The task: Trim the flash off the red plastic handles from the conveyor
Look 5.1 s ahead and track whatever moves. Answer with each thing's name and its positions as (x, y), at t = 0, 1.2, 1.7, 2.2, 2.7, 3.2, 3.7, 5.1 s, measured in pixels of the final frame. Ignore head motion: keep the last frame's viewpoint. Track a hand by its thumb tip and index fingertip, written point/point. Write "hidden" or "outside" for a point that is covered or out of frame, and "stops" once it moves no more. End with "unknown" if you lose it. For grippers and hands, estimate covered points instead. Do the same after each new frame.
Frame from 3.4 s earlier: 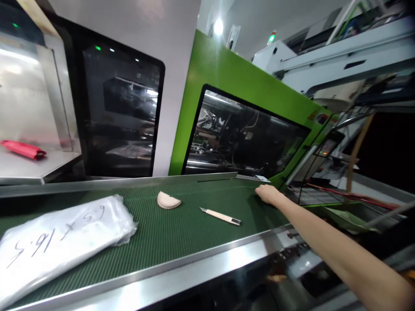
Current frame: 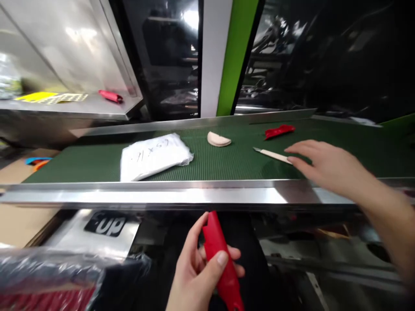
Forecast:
red plastic handle: (223, 261) (227, 277) (218, 289) (203, 289) outside outside outside (192, 304)
cream-handled trimming knife: (278, 156) hidden (297, 144) (263, 195) (227, 251) (219, 260) (217, 263) (238, 264)
left hand: (226, 246)/(203, 219) (223, 245)/(216, 237) (178, 251)/(203, 235) (175, 255)/(196, 245) (198, 274)/(207, 263) (195, 277)/(208, 274) (193, 280)/(205, 278) (209, 276)/(200, 271)

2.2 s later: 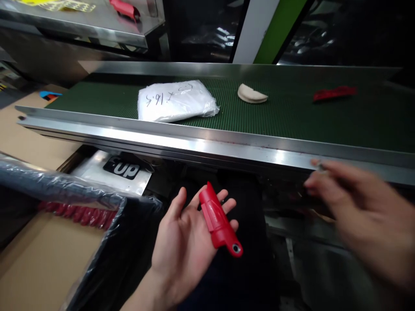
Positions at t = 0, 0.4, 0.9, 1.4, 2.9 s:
red plastic handle: (219, 221) (217, 239) (225, 236) (222, 235) (217, 226)
cream-handled trimming knife: (304, 148) (243, 198) (241, 200) (235, 201) (253, 209)
left hand: (194, 191)/(212, 188) (219, 208)/(227, 201) (218, 208)/(231, 207) (218, 209)/(229, 210) (237, 208)/(223, 204)

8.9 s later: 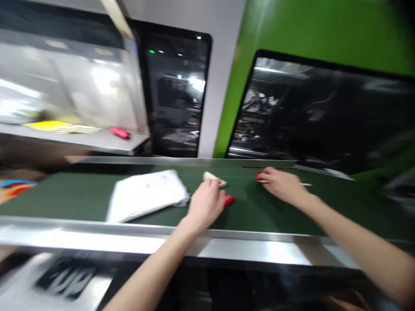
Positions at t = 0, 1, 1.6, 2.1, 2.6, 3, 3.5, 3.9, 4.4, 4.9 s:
red plastic handle: (226, 200) (223, 209) stops
red plastic handle: (261, 177) outside outside outside outside outside outside outside outside outside
cream-handled trimming knife: (284, 183) hidden hidden hidden outside outside outside outside outside outside
left hand: (225, 191)/(225, 185) outside/(178, 310) outside outside outside outside outside outside outside outside

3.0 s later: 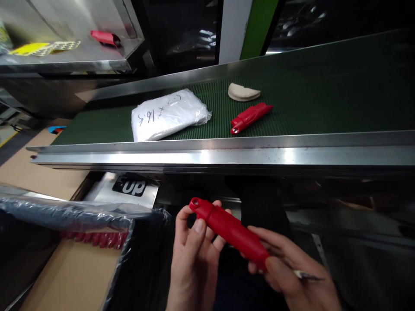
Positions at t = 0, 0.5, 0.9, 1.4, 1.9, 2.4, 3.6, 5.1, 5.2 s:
red plastic handle: (232, 232) (235, 226) (246, 243) (232, 260) (229, 271) (230, 270) (211, 251) (241, 283) (238, 286)
cream-handled trimming knife: (295, 274) (284, 256) (303, 213) (254, 214) (242, 227) (241, 226) hidden (259, 221) (262, 234)
left hand: (200, 217)/(195, 207) (214, 223)/(200, 212) (244, 255)/(222, 229) (249, 244)/(239, 230) (219, 230)/(236, 231) (221, 230)/(236, 232) (217, 212)/(220, 210) (254, 292)/(256, 280) (247, 284)/(254, 277)
right hand: (261, 256)/(251, 231) (277, 226)/(255, 222) (271, 205)/(266, 222) (267, 224)/(251, 212) (270, 240)/(247, 224) (267, 242)/(244, 225) unknown

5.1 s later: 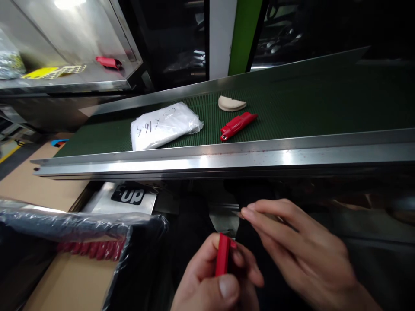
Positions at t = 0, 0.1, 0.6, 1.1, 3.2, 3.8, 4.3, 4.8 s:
red plastic handle: (222, 266) (220, 269) (220, 276) (216, 279) (163, 224) (127, 229) (128, 227) (128, 251)
cream-handled trimming knife: (243, 216) (245, 226) (274, 224) (277, 203) (263, 116) hidden hidden (312, 123)
small clear plastic bag: hidden hidden hidden hidden hidden hidden (187, 126) (190, 165)
left hand: (231, 270)/(237, 265) (227, 265)/(235, 262) (225, 256)/(236, 261) (217, 244)/(230, 255) (158, 214)/(155, 214) (112, 223)/(113, 214) (111, 225)/(116, 215) (137, 230)/(139, 231)
right hand: (269, 234)/(244, 222) (270, 237)/(245, 226) (274, 251)/(244, 242) (280, 226)/(264, 210) (194, 131)/(190, 127) (184, 127)/(190, 131) (178, 121)/(185, 121) unknown

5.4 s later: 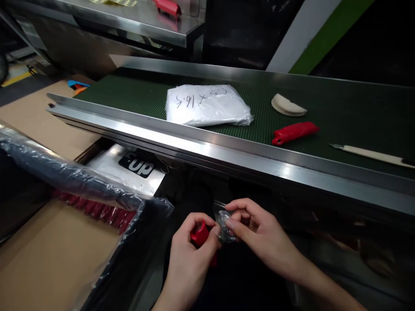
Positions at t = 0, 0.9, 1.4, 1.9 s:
red plastic handle: (202, 238) (223, 235) (264, 232) (238, 237)
small clear plastic bag: (225, 226) (241, 227) (220, 215) (221, 217)
left hand: (223, 228)/(214, 229) (226, 236)/(230, 213) (216, 214)/(213, 214) (222, 221)/(226, 224)
right hand: (227, 222)/(225, 211) (266, 255)/(260, 242) (295, 259)/(291, 256) (266, 265)/(251, 258)

